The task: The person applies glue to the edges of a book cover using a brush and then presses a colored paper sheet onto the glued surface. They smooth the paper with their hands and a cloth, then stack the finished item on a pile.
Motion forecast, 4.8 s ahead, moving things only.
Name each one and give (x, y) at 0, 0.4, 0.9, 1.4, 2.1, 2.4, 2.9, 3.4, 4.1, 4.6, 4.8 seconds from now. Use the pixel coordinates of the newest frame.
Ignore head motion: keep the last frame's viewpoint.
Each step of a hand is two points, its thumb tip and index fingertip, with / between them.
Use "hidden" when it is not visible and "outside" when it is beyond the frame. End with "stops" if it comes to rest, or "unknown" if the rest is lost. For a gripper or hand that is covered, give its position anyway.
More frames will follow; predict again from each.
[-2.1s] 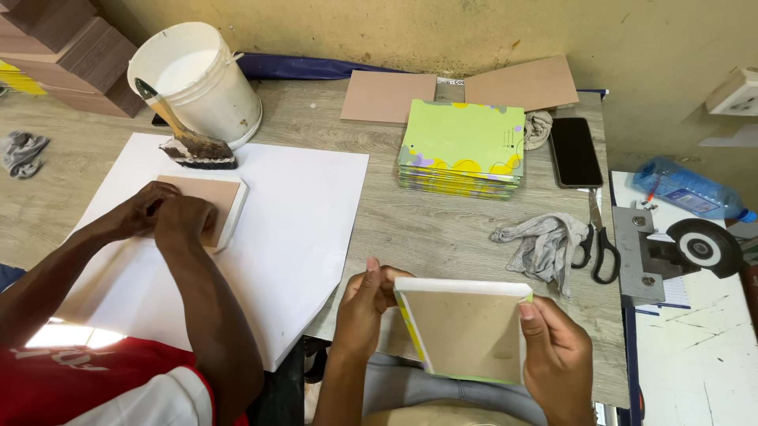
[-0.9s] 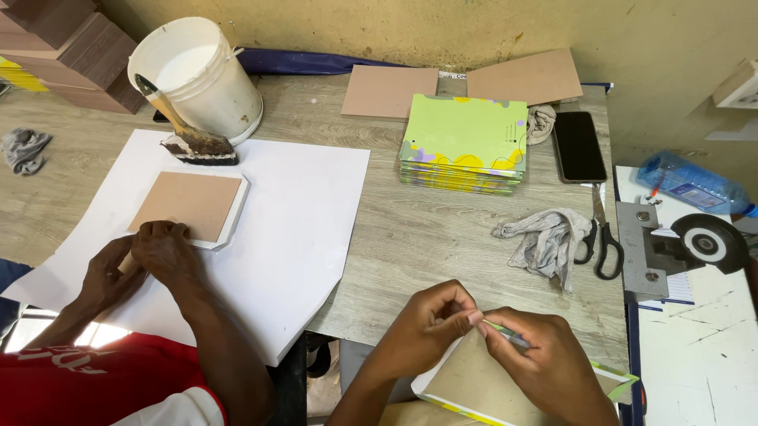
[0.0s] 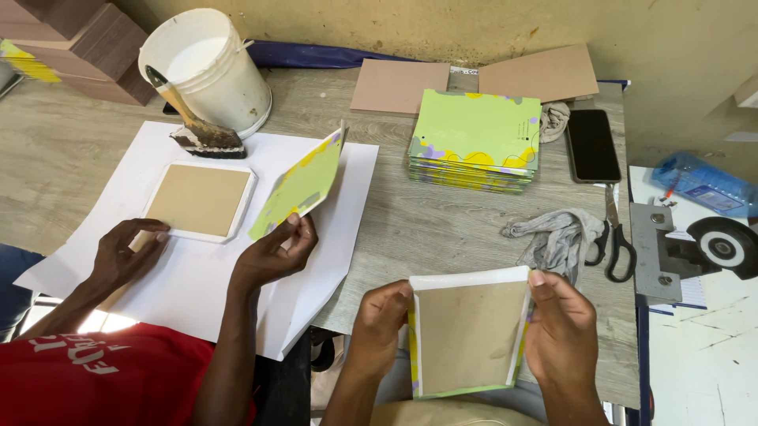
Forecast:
tan board book cover with green edges: (469, 333) (464, 363) (456, 333) (445, 301) (423, 312) (417, 312) (418, 310) (419, 315) (423, 313) (473, 294) (477, 291)
crumpled grey cloth: (557, 239) (557, 239) (557, 239) (557, 239) (531, 219) (469, 237) (454, 227) (435, 210) (566, 274) stops
left hand: (409, 288)/(402, 320) (412, 300)/(412, 321) (428, 281)/(434, 262) (454, 269)/(462, 237) (436, 278)/(458, 262) (424, 292)/(441, 270) (423, 290)/(439, 271) (422, 287)/(440, 273) (412, 271)/(416, 246) (424, 259)/(438, 267) (417, 259)/(437, 270)
right hand: (537, 277)/(524, 275) (514, 298)/(502, 296) (506, 278)/(497, 271) (474, 271)/(478, 242) (507, 255)/(505, 240) (468, 281)/(465, 282) (461, 276)/(461, 279) (439, 256)/(443, 262) (495, 280)/(499, 271) (525, 270)/(502, 268) (536, 271)/(514, 272)

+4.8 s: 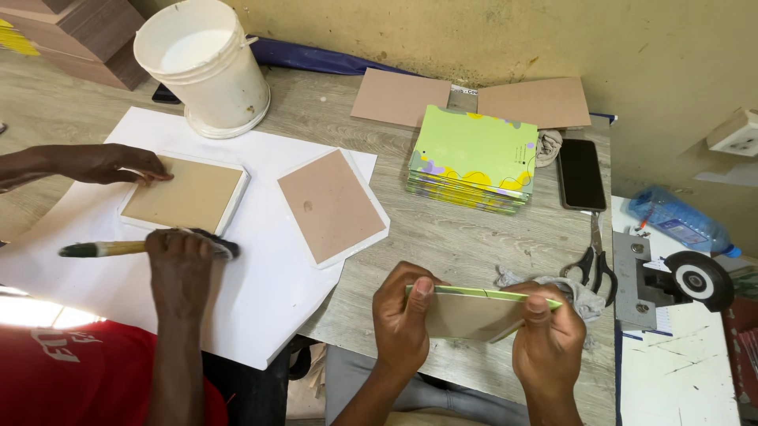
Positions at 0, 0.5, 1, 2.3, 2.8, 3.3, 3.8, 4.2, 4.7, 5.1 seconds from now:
tan board book cover with green edges: (476, 312) (481, 335) (465, 343) (497, 228) (498, 186) (483, 147) stops
pink-brown board book cover: (333, 206) (333, 206) (333, 206) (333, 206) (333, 206) (341, 198) (359, 219) (416, 273) (449, 326) (444, 322)
left hand: (424, 278)/(441, 290) (439, 296)/(462, 291) (402, 282)/(431, 284) (380, 289)/(380, 272) (285, 264)/(288, 253) (327, 223)/(321, 225) (348, 261)/(339, 258) (400, 330)/(391, 297) (402, 273)/(411, 259) (413, 279)/(418, 263)
right hand: (535, 297)/(512, 295) (563, 300)/(530, 296) (575, 293)/(506, 282) (524, 296)/(514, 301) (443, 221)/(432, 226) (415, 241)/(403, 250) (454, 265)/(440, 267) (482, 275)/(469, 264) (499, 313)/(478, 295) (483, 307)/(479, 283)

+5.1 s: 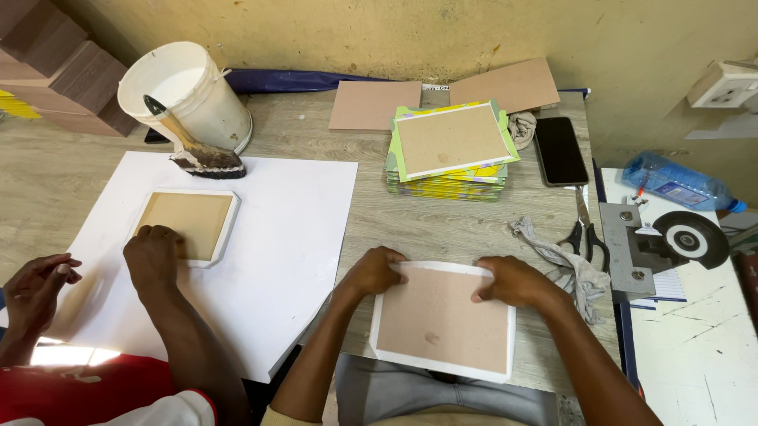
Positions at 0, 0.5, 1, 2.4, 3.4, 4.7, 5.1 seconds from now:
pink-brown board book cover: (444, 317) (431, 293) (434, 301) (430, 299) (436, 305) (415, 317) (439, 336)
crumpled grey cloth: (573, 272) (573, 272) (567, 249) (493, 250) (545, 256) (534, 237) (534, 237)
left hand: (407, 278)/(410, 262) (432, 280)/(442, 249) (438, 288)/(453, 264) (434, 290)/(417, 252) (415, 288)/(417, 269) (387, 314)/(387, 288) (417, 306)/(430, 281)
right hand: (477, 296)/(472, 274) (463, 276)/(465, 259) (537, 278)/(537, 271) (493, 281)/(491, 283) (560, 292)/(554, 305) (488, 261)/(485, 260) (462, 308)/(454, 264)

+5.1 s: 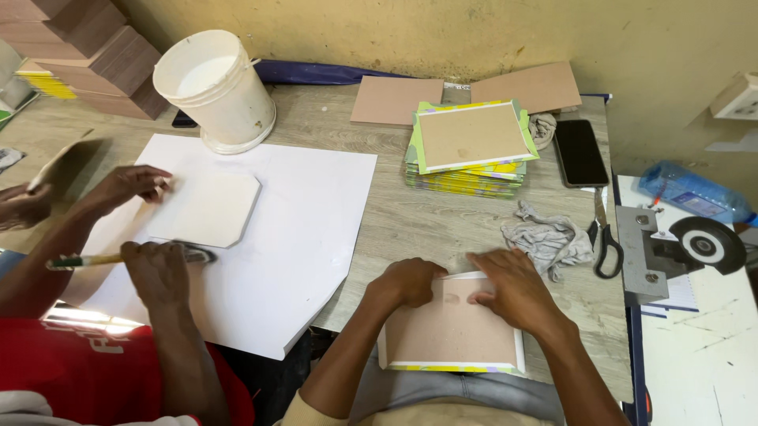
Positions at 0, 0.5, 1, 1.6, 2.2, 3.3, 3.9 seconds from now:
pink-brown board book cover: (451, 325) (460, 298) (449, 300) (449, 303) (447, 300) stops
crumpled grey cloth: (547, 239) (547, 239) (547, 239) (488, 256) (534, 245) (455, 223) (397, 200)
left hand: (431, 296)/(444, 273) (421, 259)/(423, 242) (472, 283)/(483, 262) (474, 288)/(473, 285) (469, 290)/(468, 260) (461, 276)/(434, 248) (438, 267)/(435, 265)
right hand: (475, 300)/(469, 257) (493, 284)/(499, 266) (510, 279)/(512, 260) (498, 278)/(488, 281) (559, 258)/(549, 245) (457, 262)/(462, 272) (416, 242)/(413, 248)

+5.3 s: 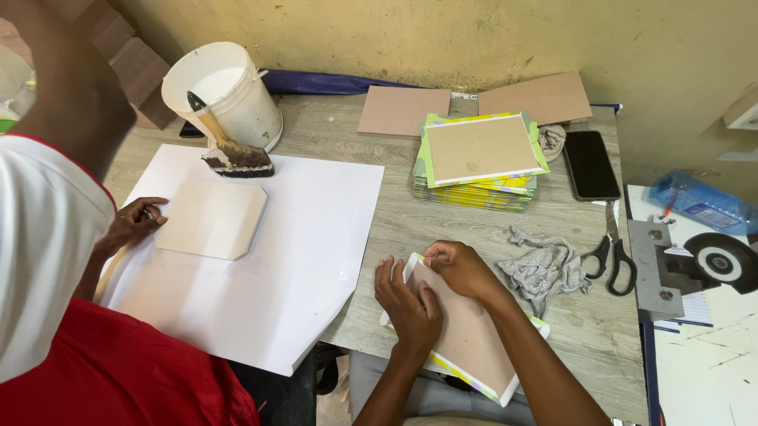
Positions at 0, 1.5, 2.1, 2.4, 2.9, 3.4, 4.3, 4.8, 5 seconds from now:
pink-brown board book cover: (464, 329) (533, 355) (484, 330) (470, 314) (416, 348) (416, 367) (429, 342) (428, 308) (447, 323)
left hand: (417, 283)/(402, 263) (465, 300)/(464, 312) (401, 319)/(454, 319) (407, 306)/(422, 317) (463, 322)/(458, 326) (467, 327)/(462, 329) (412, 283)/(407, 296) (382, 242)/(383, 273) (398, 258)/(408, 270)
right hand: (426, 260)/(427, 267) (472, 309)/(466, 309) (505, 297)/(498, 296) (539, 277)/(534, 274) (468, 320)/(467, 321) (477, 327)/(480, 326) (459, 280)/(448, 267) (496, 278)/(490, 306) (505, 262)/(491, 267)

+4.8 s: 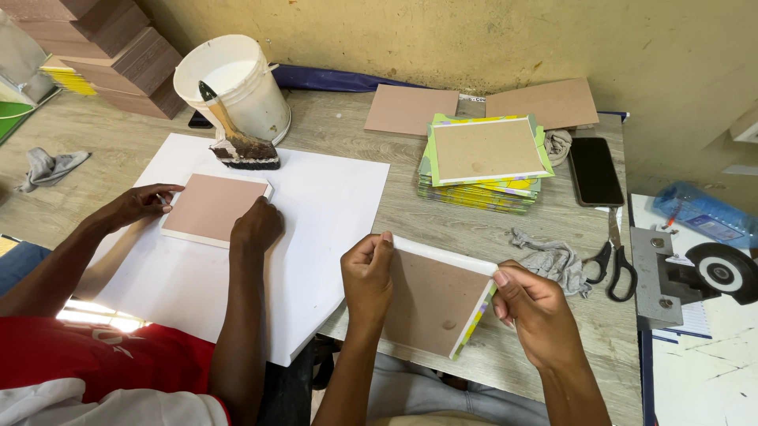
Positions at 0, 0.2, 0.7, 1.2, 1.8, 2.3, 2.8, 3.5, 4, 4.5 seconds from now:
pink-brown board book cover: (429, 302) (446, 319) (441, 305) (433, 308) (423, 321) (420, 321) (421, 321) (420, 315) (417, 319) (437, 290)
crumpled grey cloth: (554, 262) (554, 262) (554, 262) (554, 262) (511, 225) (446, 220) (485, 241) (530, 269) (555, 270) (555, 270)
left hand: (386, 235)/(385, 265) (400, 253)/(410, 265) (429, 259)/(425, 236) (456, 273)/(454, 240) (446, 290)/(456, 268) (436, 287)/(438, 279) (433, 290)/(437, 278) (427, 286)/(430, 262) (429, 267)/(414, 247) (379, 215)/(379, 254)
right hand: (497, 275)/(490, 302) (507, 261)/(492, 265) (483, 244)/(476, 239) (463, 281)/(471, 256) (490, 260)/(488, 246) (451, 263)/(442, 267) (491, 293)/(482, 296) (520, 296)/(524, 302) (460, 275)/(475, 283) (492, 250)/(480, 238)

